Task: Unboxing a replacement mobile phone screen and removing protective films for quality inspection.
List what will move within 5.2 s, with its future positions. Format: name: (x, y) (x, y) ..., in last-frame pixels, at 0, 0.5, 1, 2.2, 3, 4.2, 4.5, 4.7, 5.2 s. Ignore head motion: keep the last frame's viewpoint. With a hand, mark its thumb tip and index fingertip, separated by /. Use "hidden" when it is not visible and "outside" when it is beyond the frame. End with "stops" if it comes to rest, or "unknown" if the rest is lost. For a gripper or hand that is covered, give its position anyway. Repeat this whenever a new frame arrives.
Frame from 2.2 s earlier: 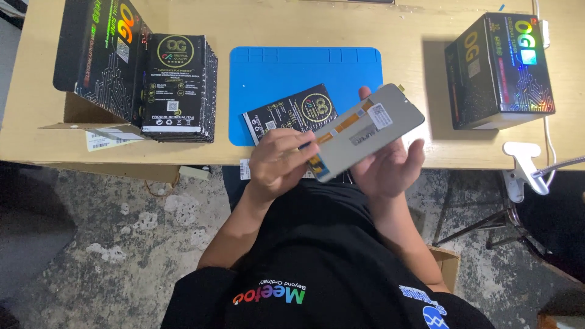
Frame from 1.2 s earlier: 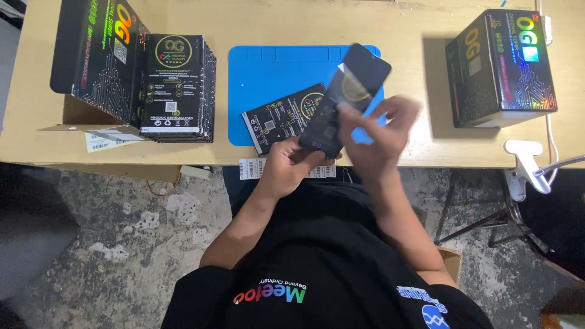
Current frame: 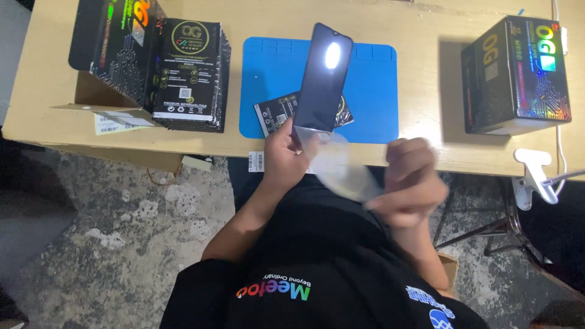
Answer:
phone screen with orange flex cable: (324, 84) (328, 91) (361, 115) (362, 117) (362, 108) (370, 113) (367, 108) (364, 102) (348, 102)
clear protective film with OG logo: (340, 168) (370, 158) (383, 147) (362, 117) (362, 108) (370, 113) (367, 108) (364, 102) (348, 102)
left hand: (323, 139)/(316, 123) (326, 140)/(318, 116) (338, 158)/(338, 129) (328, 165)/(333, 137) (331, 160)/(336, 134) (349, 163)/(350, 143) (352, 162)/(351, 142) (350, 160)/(349, 140) (342, 157)/(340, 137)
right hand: (374, 209)/(371, 209) (425, 168)/(422, 167) (446, 147)/(448, 149) (335, 198)/(324, 154) (359, 156)/(358, 130) (366, 145)/(354, 135) (374, 146)/(354, 134) (358, 152)/(353, 130) (351, 153)/(344, 133)

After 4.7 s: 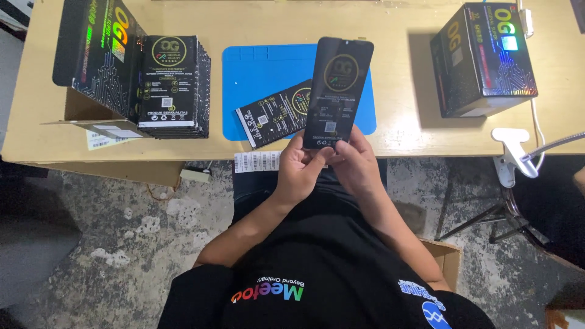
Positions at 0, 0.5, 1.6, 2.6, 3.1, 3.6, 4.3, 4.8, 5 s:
phone screen with orange flex cable: (337, 94) (323, 97) (330, 97) (346, 117) (350, 118) (342, 127) (354, 133) (349, 131) (348, 129)
clear protective film with OG logo: (337, 94) (323, 97) (330, 97) (346, 117) (350, 118) (342, 127) (354, 133) (349, 131) (348, 129)
left hand: (330, 151)/(327, 132) (322, 149)/(319, 130) (319, 149)/(319, 131) (297, 141)/(323, 137) (301, 145)/(322, 140) (323, 159)/(330, 161) (335, 166)/(341, 169) (331, 164)/(339, 164) (332, 162)/(341, 163)
right hand: (337, 142)/(330, 123) (332, 145)/(324, 127) (330, 150)/(324, 126) (342, 145)/(333, 137) (342, 149)/(334, 139) (345, 148)/(336, 141) (361, 135)/(342, 141) (375, 126)/(341, 129) (393, 126)/(350, 126)

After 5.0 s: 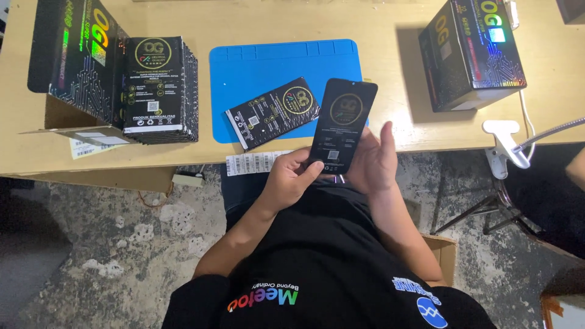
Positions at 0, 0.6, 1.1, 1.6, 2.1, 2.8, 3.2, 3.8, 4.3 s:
phone screen with orange flex cable: (342, 126) (357, 139) (355, 138) (344, 143) (352, 131) (338, 142) (337, 143) (339, 127) (302, 111)
clear protective film with OG logo: (342, 126) (357, 139) (355, 138) (344, 143) (352, 131) (338, 142) (337, 143) (339, 127) hidden
left hand: (327, 161)/(336, 162) (328, 167)/(321, 184) (335, 167)/(336, 179) (331, 138)/(336, 131) (332, 159)/(327, 117) (326, 139)/(328, 129) (316, 136)/(319, 125) (343, 168)/(341, 125) (304, 156)/(293, 103)
right hand: (387, 122)/(343, 123) (379, 125)/(371, 119) (370, 135)/(372, 109) (356, 145)/(363, 118) (363, 135)/(376, 105) (349, 142)/(357, 113) (349, 146)/(359, 115) (355, 141)/(378, 100) (330, 200)/(320, 184)

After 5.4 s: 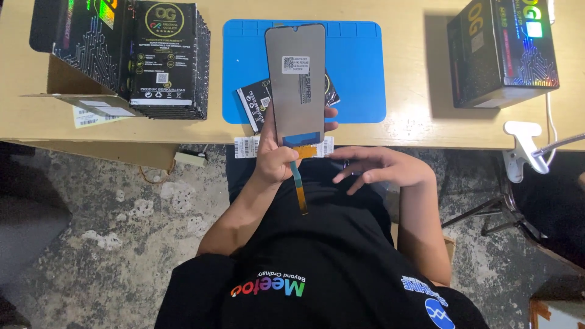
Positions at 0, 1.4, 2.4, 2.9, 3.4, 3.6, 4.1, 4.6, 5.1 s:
phone screen with orange flex cable: (299, 88) (349, 123) (348, 126) (340, 125) (338, 133) (338, 129) (328, 115) (299, 86) (352, 93)
small white barcode sticker: (327, 146) (341, 127) (342, 131) (327, 126) (327, 136) (326, 131) (317, 113) (292, 87) hidden
left hand: (299, 160)/(292, 84) (328, 171)/(339, 116) (329, 172)/(343, 122) (329, 183)/(335, 122) (319, 182)/(329, 131) (320, 179)/(325, 130) (318, 173)/(321, 118) (299, 136)/(297, 85) (349, 134)/(346, 89)
right hand: (362, 178)/(330, 155) (334, 123)/(357, 145) (337, 129)/(359, 140) (348, 119)/(407, 93) (332, 140)/(420, 55) (337, 134)/(425, 53) (351, 124)/(436, 62) (392, 203)/(353, 168) (349, 140)/(353, 94)

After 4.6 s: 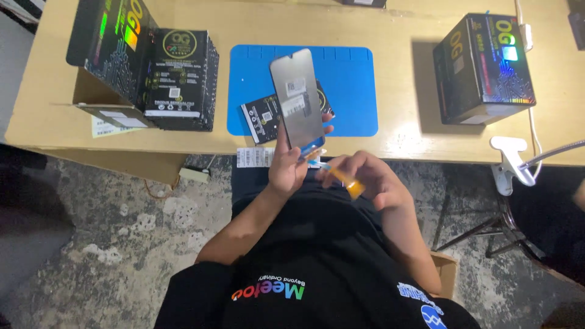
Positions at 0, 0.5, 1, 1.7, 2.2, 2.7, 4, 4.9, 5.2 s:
phone screen with orange flex cable: (299, 103) (347, 110) (373, 101) (404, 101) (410, 101) (386, 112) hidden (385, 154) (377, 151)
black OG bubble sleeve: (270, 115) (270, 115) (270, 115) (296, 121) (319, 130) (323, 126) (323, 177) (312, 175) (318, 174)
clear protective film with OG logo: hidden (347, 110) (373, 101) (404, 101) (410, 101) (386, 112) hidden hidden hidden
left hand: (299, 148)/(298, 103) (344, 147)/(340, 106) (323, 135)/(315, 85) (300, 150)/(310, 96) (321, 161)/(331, 102) (331, 156)/(332, 94) (318, 189)/(347, 176) (307, 153)/(345, 193) (307, 149)/(349, 188)
right hand: (384, 209)/(348, 177) (345, 152)/(348, 112) (365, 123)/(366, 106) (391, 123)/(395, 112) (389, 126)/(389, 112) (378, 140)/(371, 118) (381, 160)/(372, 152) (434, 136)/(426, 149) (395, 149)/(385, 151)

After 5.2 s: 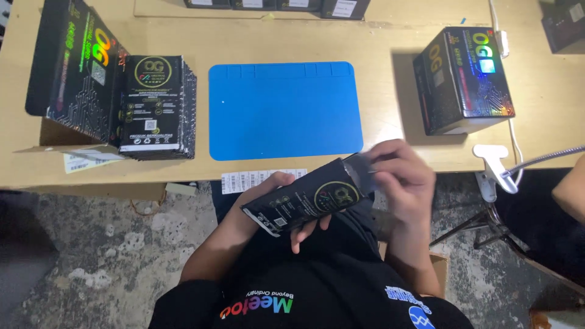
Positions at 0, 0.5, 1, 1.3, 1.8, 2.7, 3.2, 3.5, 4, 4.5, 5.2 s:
black OG bubble sleeve: (303, 198) (300, 180) (343, 105) (393, 99) (386, 106) (381, 108) stops
black OG bubble sleeve: (152, 103) (152, 103) (152, 103) (152, 103) (152, 103) (160, 117) (250, 144) (294, 155) (291, 154) (281, 142) (280, 134)
phone screen with orange flex cable: hidden hidden hidden hidden hidden hidden hidden hidden hidden (352, 145) (366, 147)
left hand: (290, 171)/(335, 208) (289, 186)/(322, 153) (304, 159)/(288, 110) (275, 168)/(282, 145) (202, 175)/(206, 163) (180, 164)/(176, 152) (224, 170)/(229, 158) (260, 176)/(233, 127) (281, 179)/(250, 129) (266, 168)/(243, 119) (284, 157)/(251, 116)
right hand: (378, 169)/(369, 171) (356, 175)/(354, 122) (344, 142)/(348, 123) (393, 130)/(411, 100) (380, 132)/(392, 116) (345, 154)/(349, 134) (329, 162)/(325, 128) (347, 157)/(362, 148) (341, 159)/(334, 153) (372, 150)/(367, 147) (406, 134)/(400, 136)

